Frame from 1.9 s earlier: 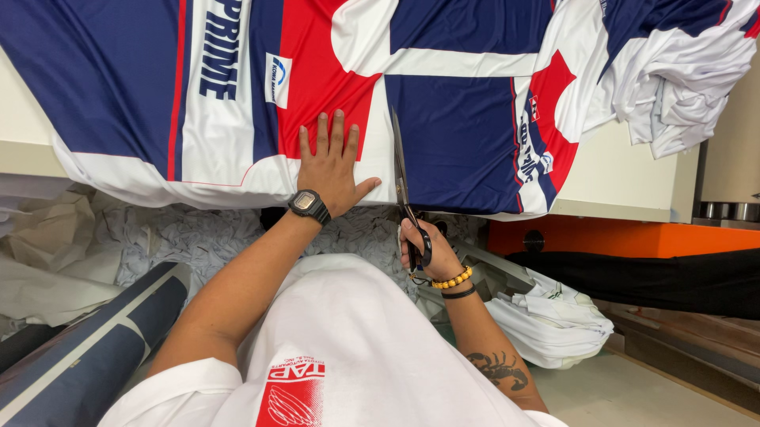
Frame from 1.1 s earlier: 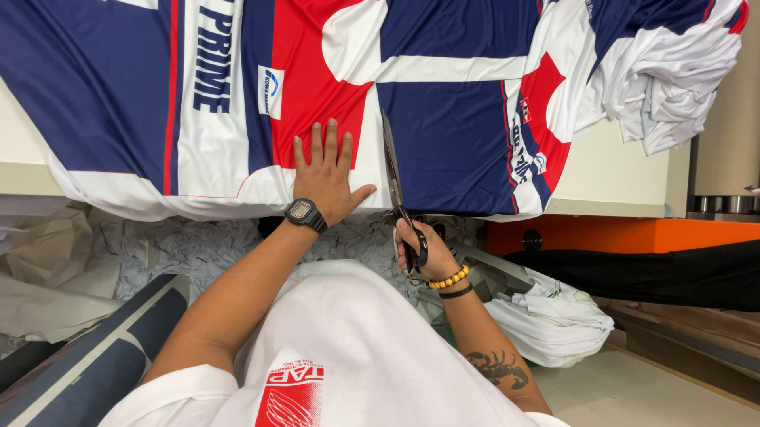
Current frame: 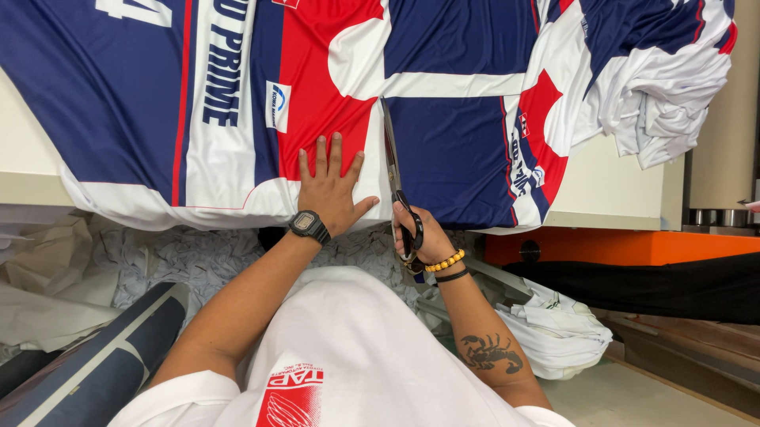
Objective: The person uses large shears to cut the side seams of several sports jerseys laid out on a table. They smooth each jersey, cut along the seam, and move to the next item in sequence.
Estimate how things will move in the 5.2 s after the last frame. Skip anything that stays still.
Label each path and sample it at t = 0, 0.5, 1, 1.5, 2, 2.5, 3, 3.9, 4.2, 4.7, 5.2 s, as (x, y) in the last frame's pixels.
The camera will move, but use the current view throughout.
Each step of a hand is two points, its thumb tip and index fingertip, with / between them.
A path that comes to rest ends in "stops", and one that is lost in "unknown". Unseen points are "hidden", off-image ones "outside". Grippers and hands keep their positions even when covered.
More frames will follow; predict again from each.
large black-handled shears: (399, 196) (398, 195) (459, 143) (472, 173) (453, 241) (410, 243) (411, 193) (411, 186) (408, 187) (414, 180) (410, 166)
navy, red and white printed jersey fabric: (342, 111) (344, 111) (352, 106) (357, 92) (353, 110) (351, 121) (351, 111) stops
left hand: (376, 200)/(359, 151) (377, 200)/(360, 152) (375, 198)/(359, 151) (371, 198)/(360, 151) (282, 155)/(240, 104) (348, 157)/(312, 98) (367, 162)/(340, 106) (370, 160)/(342, 105) (368, 160)/(342, 105) (381, 113)/(362, 50) (375, 116)/(355, 57)
right hand: (397, 202)/(395, 226) (391, 202)/(397, 224) (443, 183)/(470, 169) (458, 208)/(496, 184) (437, 291)/(435, 275) (419, 273)/(410, 286) (416, 207)/(408, 224) (413, 204)/(408, 222) (406, 203)/(408, 224) (419, 194)/(413, 216) (415, 177)/(407, 199)

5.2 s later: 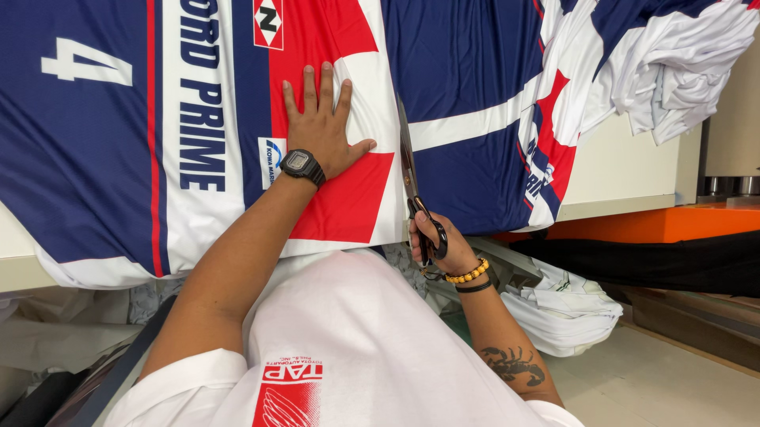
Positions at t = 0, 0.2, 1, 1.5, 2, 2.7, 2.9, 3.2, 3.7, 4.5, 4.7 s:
large black-handled shears: (413, 197) (414, 196) (412, 195) (410, 168) (406, 163) (400, 129) (398, 121) (396, 123) (400, 125) (396, 105) (395, 93)
navy, red and white printed jersey fabric: (344, 135) (344, 134) (345, 129) (346, 126) (343, 123) (342, 69) (343, 68) (340, 69) (338, 69) (336, 62) (335, 58)
right hand: (419, 211)/(412, 231) (418, 211)/(413, 231) (409, 213)/(414, 235) (414, 181)/(408, 203) (406, 178)/(404, 201) (394, 145)/(393, 174) (393, 139)/(393, 170) (389, 138)/(390, 170) (392, 141)/(399, 170) (397, 119)/(396, 153) (395, 100)/(394, 136)

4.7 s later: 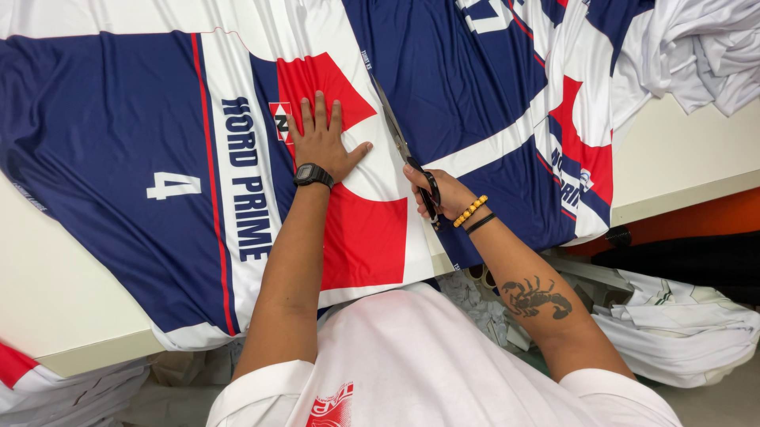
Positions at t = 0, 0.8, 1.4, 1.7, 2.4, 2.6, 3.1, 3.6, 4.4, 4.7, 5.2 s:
large black-handled shears: (407, 158) (403, 161) (393, 141) (391, 140) (392, 128) (391, 119) (385, 102) (378, 82) (375, 76) (375, 80) (465, 121)
left hand: (371, 146)/(335, 101) (370, 147)/(334, 102) (371, 148)/(334, 103) (367, 134)/(326, 89) (353, 117)/(318, 71) unknown
right hand: (407, 165)/(416, 193) (400, 169)/(411, 195) (390, 150)/(403, 176) (391, 147)/(401, 175) (387, 138)/(400, 162) (390, 125)/(398, 155) (383, 114)/(395, 140) (377, 87)/(386, 121) (377, 79)/(385, 113) (370, 89)/(383, 117) (459, 158)/(489, 136)

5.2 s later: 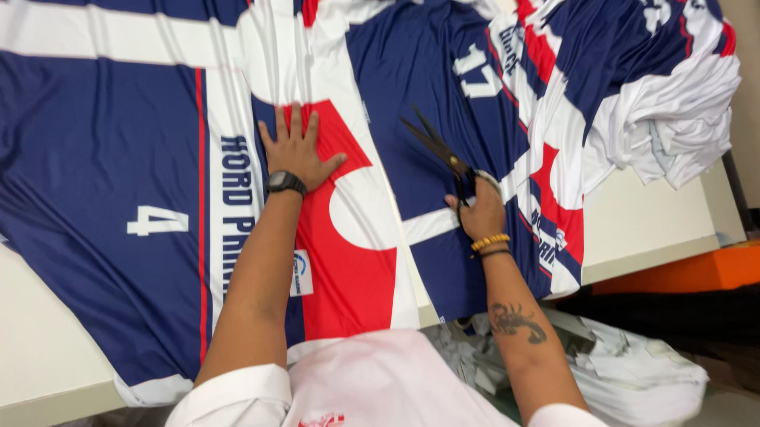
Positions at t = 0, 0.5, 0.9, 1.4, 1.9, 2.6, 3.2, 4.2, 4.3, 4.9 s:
large black-handled shears: (455, 165) (517, 232) (509, 181) (530, 216) (539, 225) (480, 274) (444, 312) (433, 274) stops
navy, red and white printed jersey fabric: (342, 166) (343, 170) (359, 174) (357, 172) (361, 146) (355, 195) (365, 217) (369, 221) stops
left hand: (348, 161)/(314, 114) (371, 235)/(338, 192) (289, 174)/(252, 137) (321, 131)/(308, 109) outside (347, 230)/(334, 193) (392, 305)/(375, 233) (398, 279)/(369, 216) stops
right hand: (447, 199)/(475, 180) (512, 274)/(532, 249) (496, 212)/(529, 191) (513, 249)/(538, 237) (515, 253)/(544, 249) (480, 315)/(473, 305) (451, 347)/(454, 351) (434, 290)/(438, 307) stops

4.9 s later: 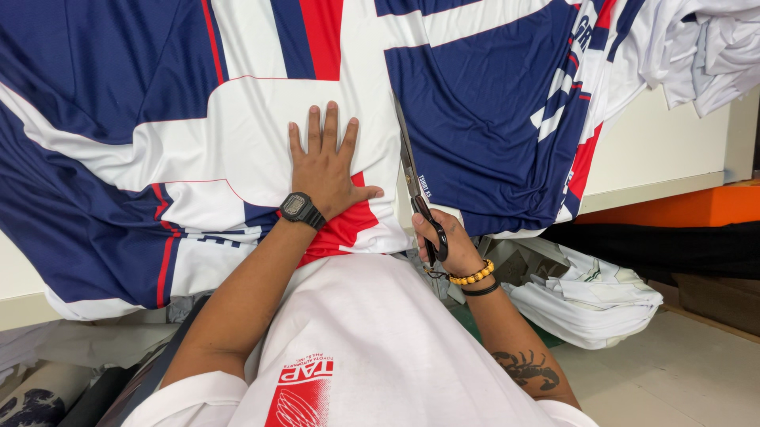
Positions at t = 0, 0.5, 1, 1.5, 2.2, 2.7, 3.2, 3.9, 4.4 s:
large black-handled shears: (416, 196) (417, 193) (411, 166) (411, 163) (408, 134) (409, 121) (405, 110) (402, 85) (398, 72)
navy, red and white printed jersey fabric: (354, 128) (357, 123) (355, 118) (355, 111) (358, 109) (357, 104) stops
left hand: (380, 195)/(353, 119) (388, 149)/(352, 68) (378, 139)/(342, 63) (379, 136)/(342, 58) (382, 136)/(344, 58) (381, 135)/(343, 57) (381, 135)/(343, 56) (380, 135)/(342, 54) (367, 46)/outside
right hand: (414, 214)/(416, 232) (417, 212)/(417, 231) (412, 183)/(412, 205) (408, 183)/(413, 205) (406, 153)/(408, 178) (410, 138)/(410, 165) (400, 132)/(407, 155) (396, 104)/(403, 132) (399, 81)/(399, 115)

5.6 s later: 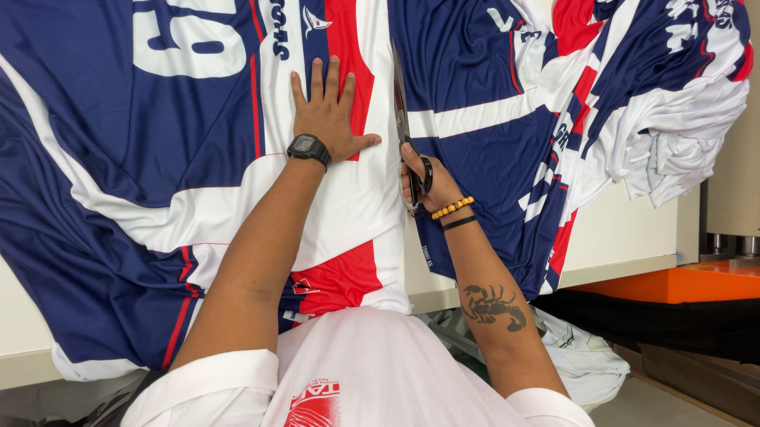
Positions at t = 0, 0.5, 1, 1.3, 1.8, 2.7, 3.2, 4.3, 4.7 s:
large black-handled shears: (404, 134) (402, 120) (400, 114) (401, 98) (399, 93) (396, 75) (397, 51) (397, 41) (450, 127)
navy, red and white printed jersey fabric: (362, 176) (361, 170) (361, 168) (364, 170) (363, 169) (361, 162) (360, 156) stops
right hand: (405, 145)/(404, 173) (404, 128)/(401, 159) (400, 125)/(400, 153) (404, 100)/(399, 136) (396, 102)/(399, 131) (392, 77)/(393, 110) (397, 53)/(395, 91) (396, 40)/(395, 77) (438, 168)/(464, 152)

